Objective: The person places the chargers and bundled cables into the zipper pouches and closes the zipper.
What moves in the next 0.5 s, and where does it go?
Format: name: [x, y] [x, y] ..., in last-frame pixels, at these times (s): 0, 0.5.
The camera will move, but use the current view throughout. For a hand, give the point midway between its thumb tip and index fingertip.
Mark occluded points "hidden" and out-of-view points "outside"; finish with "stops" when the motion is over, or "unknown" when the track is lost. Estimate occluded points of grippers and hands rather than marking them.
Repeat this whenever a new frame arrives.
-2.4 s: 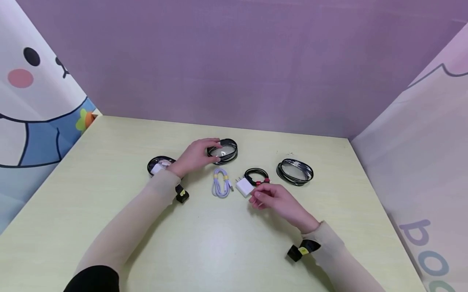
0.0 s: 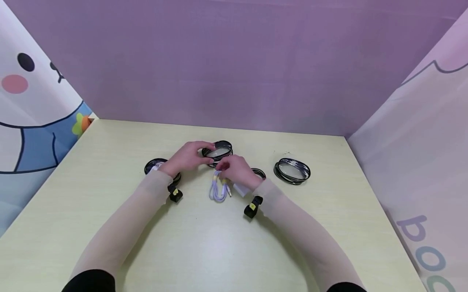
bundled lavender cable: [219, 187] [222, 171]
right hand: [216, 173] [230, 160]

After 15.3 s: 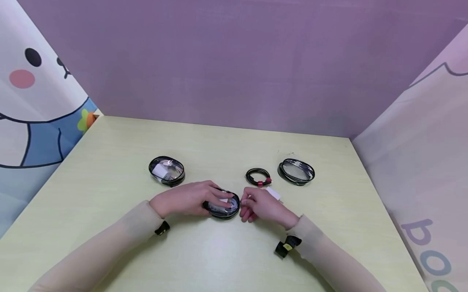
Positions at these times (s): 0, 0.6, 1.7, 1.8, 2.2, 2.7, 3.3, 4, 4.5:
black zipper pouch with clear window: [222, 204] [222, 203] [226, 190] stops
white USB charger: [220, 204] [221, 202] [227, 192] stops
left hand: [218, 212] [219, 209] [223, 197] [222, 197] [220, 202] stops
right hand: [242, 205] [243, 210] [243, 195] [243, 193] [242, 192] [241, 198] [239, 204] stops

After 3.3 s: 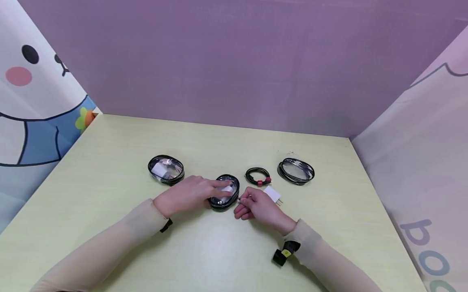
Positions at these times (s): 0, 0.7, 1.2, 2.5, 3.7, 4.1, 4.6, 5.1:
right hand: [239, 203] [239, 204] [238, 205] [230, 213] [243, 199] [244, 198] [244, 201] [244, 204]

